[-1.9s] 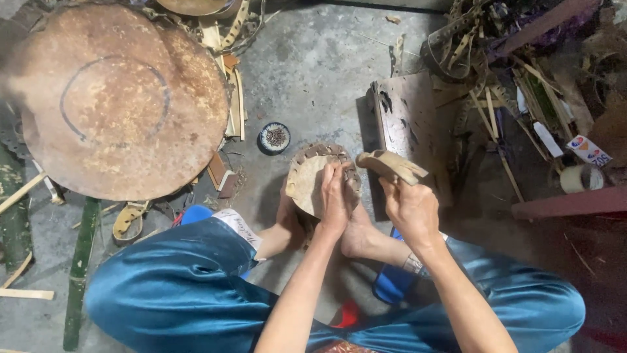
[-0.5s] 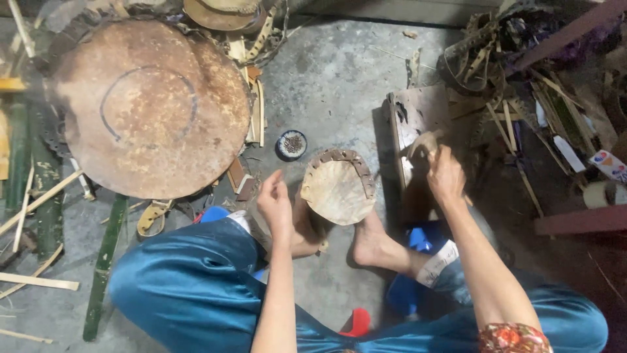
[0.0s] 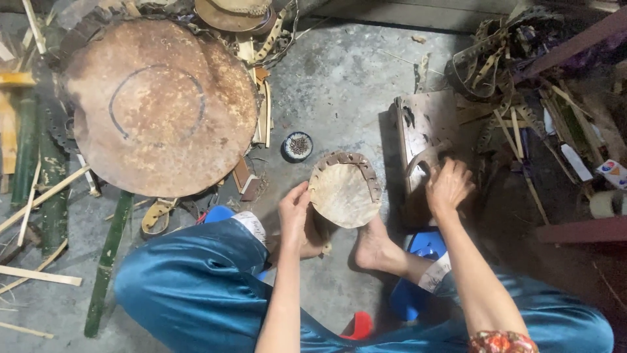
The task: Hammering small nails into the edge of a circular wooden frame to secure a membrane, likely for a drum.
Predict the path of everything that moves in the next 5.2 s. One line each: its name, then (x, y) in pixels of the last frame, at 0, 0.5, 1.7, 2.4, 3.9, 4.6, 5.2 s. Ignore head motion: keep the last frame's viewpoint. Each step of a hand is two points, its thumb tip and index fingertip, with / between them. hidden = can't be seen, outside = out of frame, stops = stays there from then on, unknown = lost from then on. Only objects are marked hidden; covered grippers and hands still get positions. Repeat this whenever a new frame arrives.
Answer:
right hand: (433, 170)/(446, 162) (371, 173)/(371, 162) (367, 164)/(366, 157) (367, 160)/(365, 154) (379, 185)/(378, 177) (386, 182)/(377, 177) (377, 187)/(379, 181)

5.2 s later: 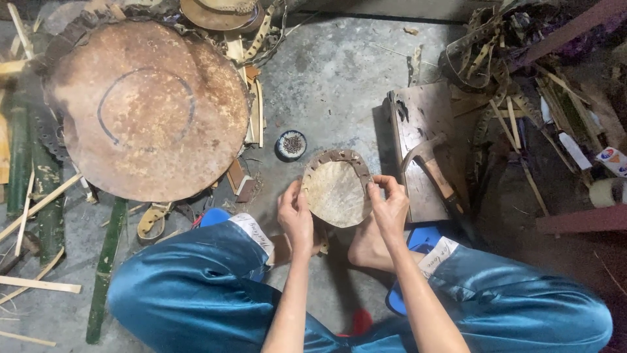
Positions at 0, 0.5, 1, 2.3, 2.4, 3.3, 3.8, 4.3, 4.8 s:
left hand: (301, 195)/(294, 183) (373, 212)/(363, 179) (361, 199)/(358, 179) (368, 203)/(360, 183) (368, 203)/(360, 183) (370, 209)/(362, 185) stops
right hand: (371, 185)/(374, 180) (384, 181)/(371, 179) (394, 188)/(383, 175) (374, 186)/(373, 176) (369, 185)/(367, 177) (369, 185)/(370, 181) (368, 185)/(371, 184) (369, 187)/(372, 187) (375, 191)/(374, 190)

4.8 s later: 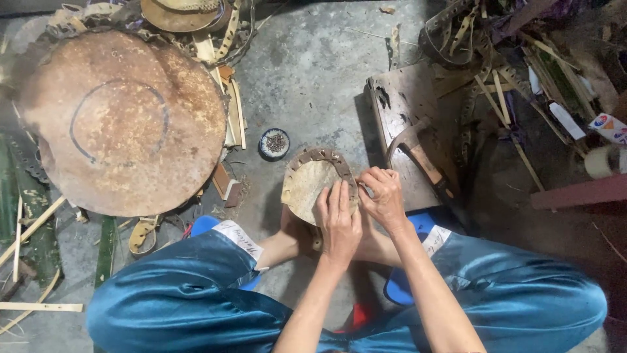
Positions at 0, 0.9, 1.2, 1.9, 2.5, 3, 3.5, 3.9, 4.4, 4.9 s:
left hand: (354, 206)/(345, 183) (353, 204)/(351, 184) (352, 204)/(354, 185) (351, 198)/(354, 181) (352, 195)/(343, 178) stops
right hand: (358, 185)/(356, 184) (397, 162)/(395, 156) (370, 146)/(369, 139) (322, 153)/(324, 145) (365, 166)/(362, 164) (353, 175)/(356, 171) (351, 173)/(352, 171) (355, 176)/(355, 177) (361, 184)/(353, 177) (362, 186)/(353, 178)

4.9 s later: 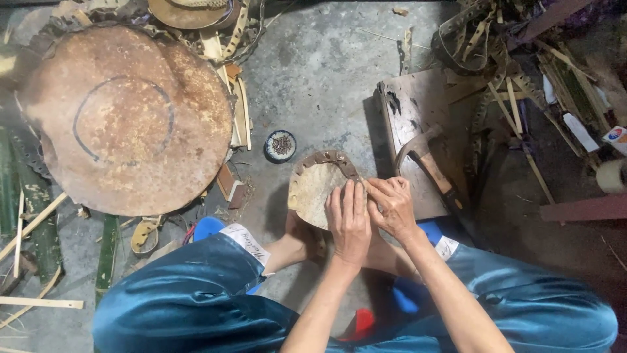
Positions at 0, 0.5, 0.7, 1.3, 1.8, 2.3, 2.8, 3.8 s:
claw hammer: (432, 167) (432, 167) (432, 167) (434, 169) (425, 190) (421, 195) (425, 187) (425, 186)
right hand: (371, 195)/(362, 187) (370, 199)/(361, 185) (405, 173)/(403, 167) (429, 170)/(433, 160) (403, 187)/(413, 191) (400, 193)/(407, 198) (404, 182)/(407, 183) (405, 182)/(417, 189)

